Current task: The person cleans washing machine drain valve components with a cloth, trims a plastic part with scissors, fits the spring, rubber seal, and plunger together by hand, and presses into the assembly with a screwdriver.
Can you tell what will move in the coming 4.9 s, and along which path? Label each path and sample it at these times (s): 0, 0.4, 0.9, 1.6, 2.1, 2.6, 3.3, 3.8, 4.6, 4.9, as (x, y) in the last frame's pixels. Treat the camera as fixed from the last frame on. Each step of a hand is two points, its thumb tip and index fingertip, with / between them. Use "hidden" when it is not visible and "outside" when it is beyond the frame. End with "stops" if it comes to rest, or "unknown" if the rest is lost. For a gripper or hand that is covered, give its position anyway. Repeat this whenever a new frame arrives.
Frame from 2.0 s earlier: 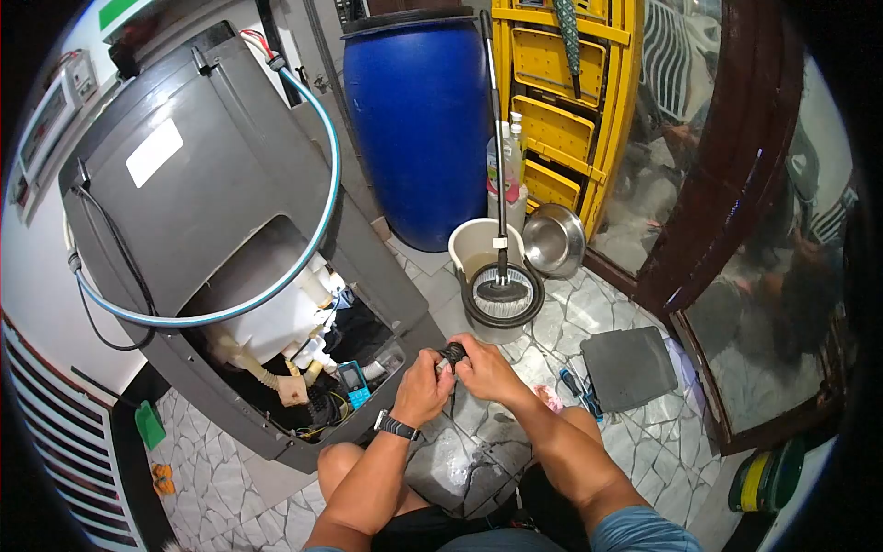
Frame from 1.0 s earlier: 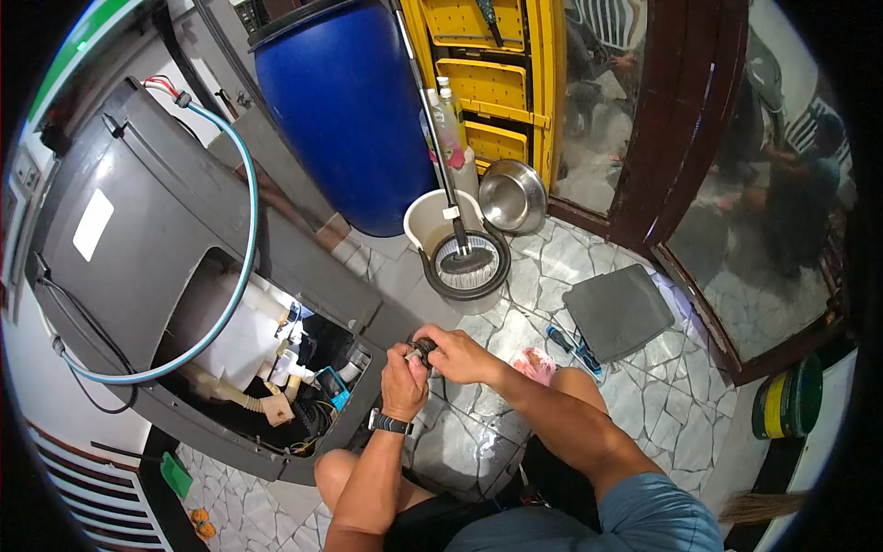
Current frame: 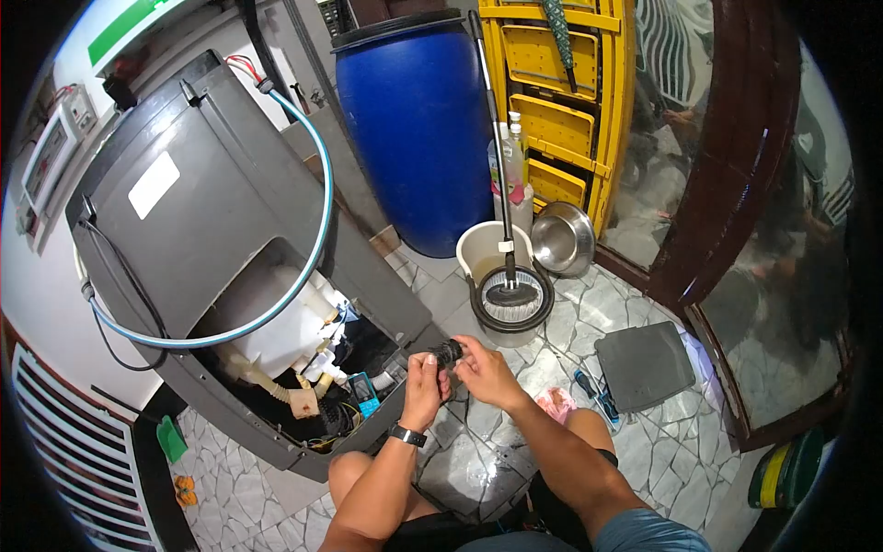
pink cloth: (556, 404) (556, 404) (556, 404) (556, 404) (556, 404) (556, 404) (558, 394) (450, 367) (453, 371) (461, 377)
left hand: (431, 356)/(436, 360) (437, 366)/(428, 361) (425, 363)/(421, 365) (433, 371)/(431, 364) (437, 374)/(434, 365) (431, 370)/(428, 364) (426, 363)/(424, 364) (438, 364)/(434, 368) (428, 363)/(430, 367) (435, 360)/(437, 364)
right hand: (460, 363)/(458, 338) (451, 358)/(443, 334) (447, 360)/(438, 340) (452, 359)/(445, 338) (449, 368)/(442, 346) (468, 361)/(464, 351) (553, 389)/(562, 391) (454, 345)/(457, 339) (466, 343)/(446, 361) (468, 347)/(459, 355)

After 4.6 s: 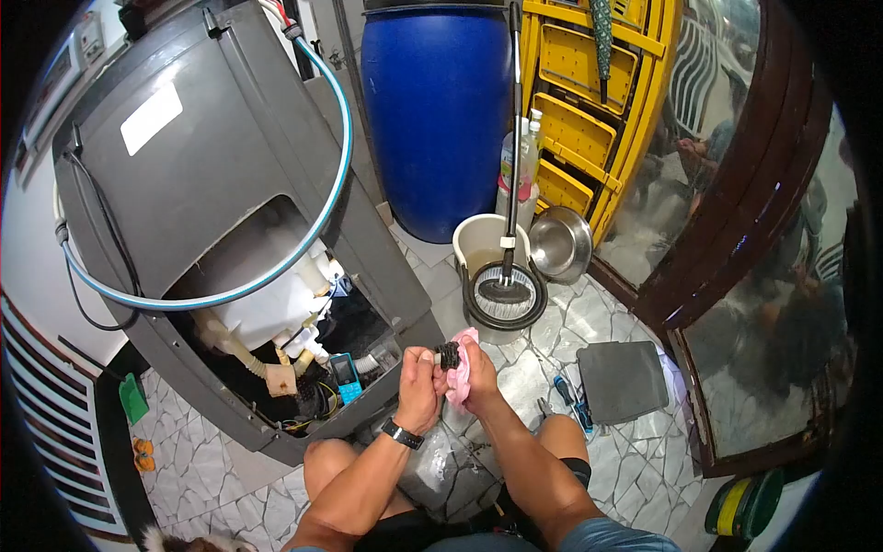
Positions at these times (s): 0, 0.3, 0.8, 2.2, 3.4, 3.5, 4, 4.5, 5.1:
black rubber bellows seal: (448, 356) (449, 359) hidden (475, 370) (540, 357) (539, 368) (531, 390) (503, 365) (488, 377)
pink cloth: (461, 367) (477, 376) (558, 373) (508, 376) (546, 373) (546, 380) (539, 401) (539, 389) (518, 383)
small yellowish plastic valve stem: (436, 359) hidden hidden hidden (475, 402) (480, 411) (478, 411) hidden hidden
left hand: (429, 354)/(431, 358) (435, 351)/(436, 356) (453, 364)/(449, 365) (470, 366)/(460, 370) (466, 392)/(468, 396) (472, 404)/(470, 406) (479, 412)/(467, 405) (502, 377)/(497, 358) (492, 388)/(492, 362)
right hand: (472, 338)/(448, 354) (470, 341)/(459, 348) (473, 345)/(468, 347) (484, 357)/(478, 366) (557, 351)/(542, 356) (554, 361)/(546, 364) (546, 388)/(535, 381) (530, 367)/(514, 358) (504, 356)/(489, 358)

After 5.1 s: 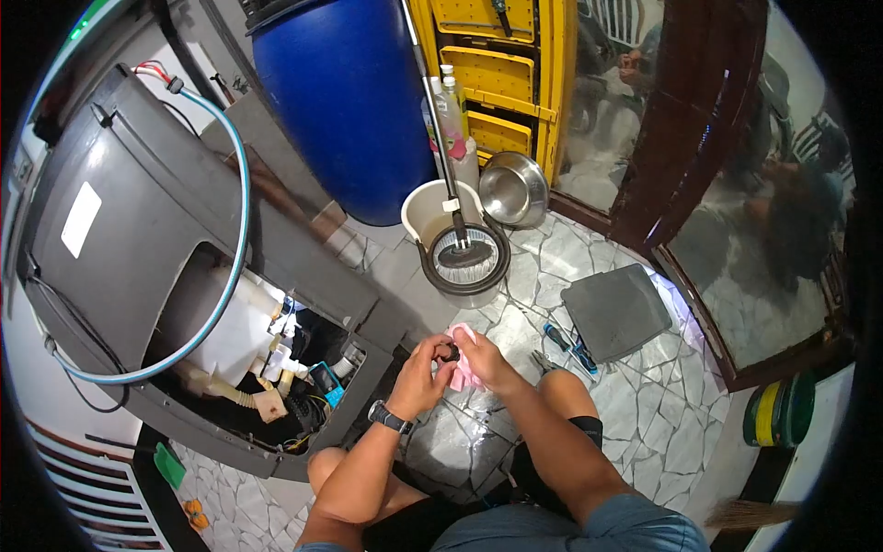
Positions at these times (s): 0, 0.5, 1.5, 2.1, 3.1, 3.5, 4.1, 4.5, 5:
black rubber bellows seal: (448, 353) (436, 340) (456, 356) (428, 346) (423, 341) (426, 341) (412, 331) (417, 333) (420, 339)
pink cloth: (462, 359) (449, 357) (509, 378) stops
white plastic plunger with spring: hidden hidden hidden hidden hidden (625, 381) (538, 334) (514, 376) (525, 359)
left hand: (452, 364)/(445, 338) (440, 347)/(436, 327) (469, 369)/(465, 344) (408, 332)/(433, 335) (400, 330)/(426, 332) (403, 330)/(426, 334) (392, 323)/(412, 328) (396, 324)/(417, 328) (397, 331)/(420, 334)
right hand: (460, 327)/(449, 332) (450, 331)/(450, 318) (498, 364)/(517, 350) (599, 373)/(612, 365) (625, 373)/(630, 378) (631, 364)/(632, 370) (551, 303)/(541, 312) (508, 382)/(513, 369) (520, 370)/(529, 364)

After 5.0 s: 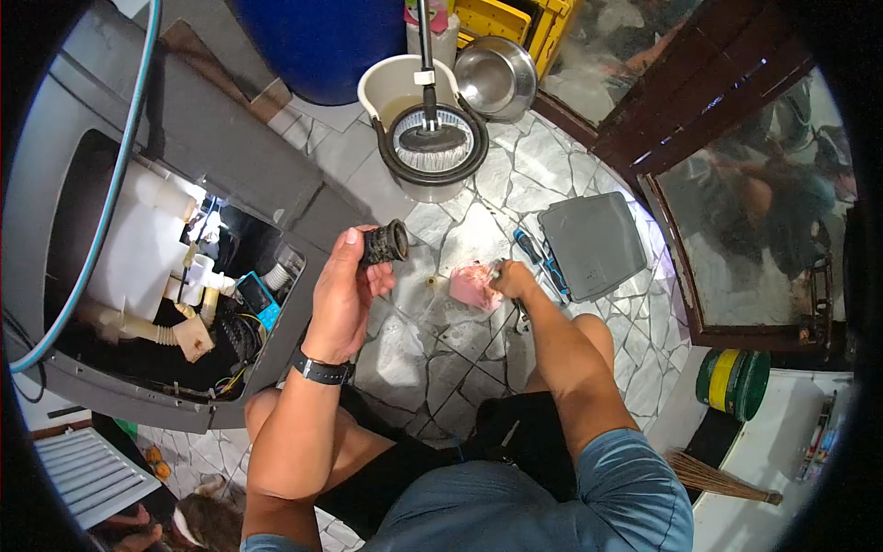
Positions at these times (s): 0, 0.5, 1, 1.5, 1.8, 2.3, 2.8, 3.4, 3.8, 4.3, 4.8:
black rubber bellows seal: (384, 243) (411, 269) (396, 258) (352, 293) (311, 310) (245, 343) (228, 315) (242, 298) (244, 281) (248, 269) (251, 266)
white plastic plunger with spring: (495, 269) (481, 262) (458, 250) (417, 231) (334, 241) (225, 316) (194, 308) (211, 293) (209, 285) (221, 264) (225, 259)
left hand: (351, 231)/(383, 235) (382, 253)/(406, 256) (371, 247)/(392, 250) (340, 258)/(357, 267) (325, 264)/(341, 254) (222, 320)/(225, 313) (207, 301)/(197, 292) (219, 283)/(219, 282) (224, 268)/(216, 270) (227, 257)/(219, 253) (228, 254)/(221, 249)
right hand: (490, 282)/(499, 275) (469, 304)/(481, 291) (469, 300)/(475, 287) (449, 214)/(416, 205) (346, 209)/(329, 199) (245, 272)/(238, 254) (207, 215)/(212, 221) (232, 208)/(226, 213) (238, 207)/(228, 211) stops

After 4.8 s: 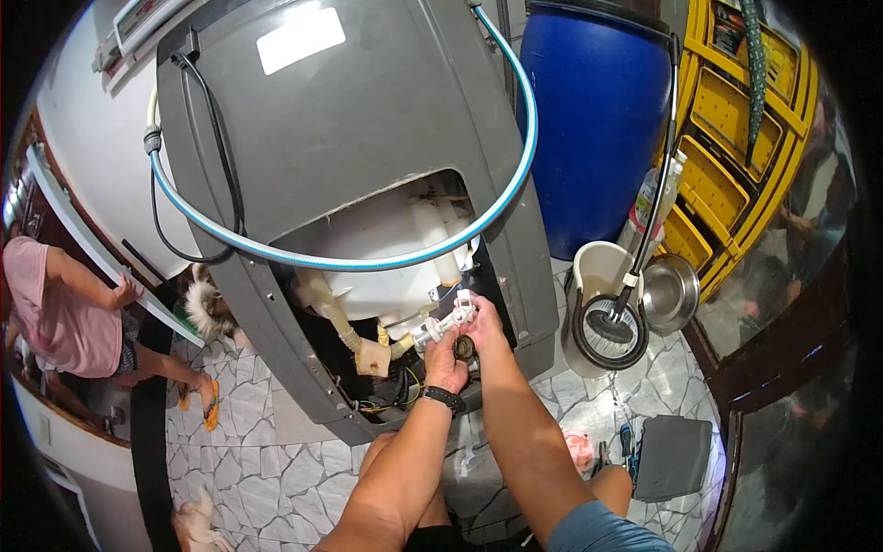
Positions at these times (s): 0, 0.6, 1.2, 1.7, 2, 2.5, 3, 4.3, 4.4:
black rubber bellows seal: (465, 348) (463, 350) (463, 347) (462, 346) (463, 346) (466, 346) (472, 364) hidden hidden
white plastic plunger with spring: (439, 326) (439, 323) (437, 324) (436, 325) (436, 324) (440, 321) (452, 326) (550, 363) (550, 364)
left hand: (456, 328)/(448, 319) (450, 323)/(446, 320) (447, 326)/(438, 321) (444, 326)/(437, 318) (446, 325)/(439, 317) (454, 321)/(449, 315) (463, 329)/(462, 324) (548, 382)/(540, 322) (551, 381)/(542, 319)
right hand: (471, 297)/(461, 292) (470, 298)/(465, 290) (461, 304)/(461, 293) (463, 302)/(463, 295) (466, 298)/(464, 297) (468, 300)/(464, 301) (472, 314)/(467, 308) (557, 371)/(566, 357) (558, 376)/(567, 361)

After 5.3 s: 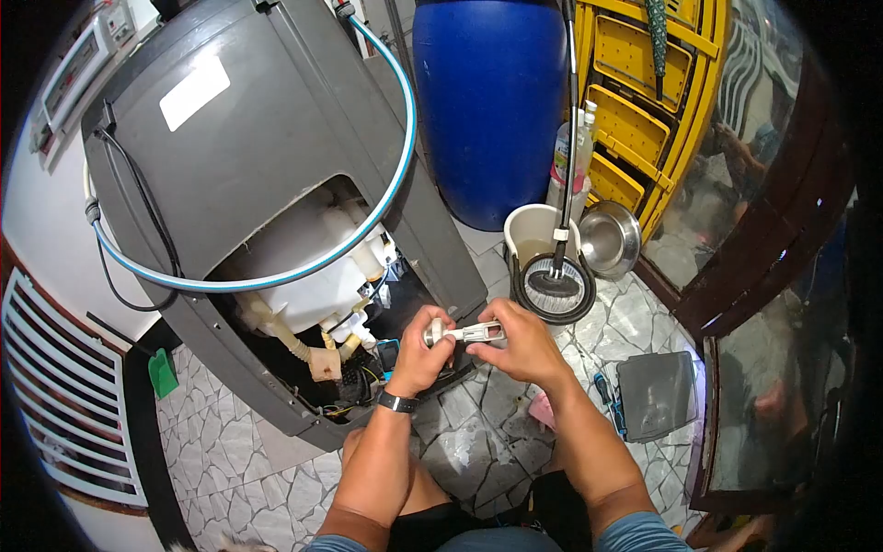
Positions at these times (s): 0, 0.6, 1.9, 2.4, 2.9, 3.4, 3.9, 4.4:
black rubber bellows seal: hidden (457, 382) (492, 386) (502, 400) (496, 399) (503, 408) (499, 404) (494, 404)
white plastic plunger with spring: (462, 334) (477, 342) (515, 344) (528, 358) (517, 353) (522, 368) (517, 367) (511, 366)
left hand: (450, 335)/(446, 322) (468, 348)/(466, 339) (500, 346)/(496, 351) (511, 357)/(510, 364) (503, 352)/(499, 361) (509, 367)/(506, 371) (507, 368)/(505, 370) (500, 363)/(502, 369)
right hand: (478, 346)/(484, 317) (504, 351)/(508, 333) (523, 352)/(541, 323) (534, 359)/(523, 359) (545, 390)/(541, 381) (613, 422)/(611, 420) (605, 414)/(604, 415) (606, 417)/(607, 413)

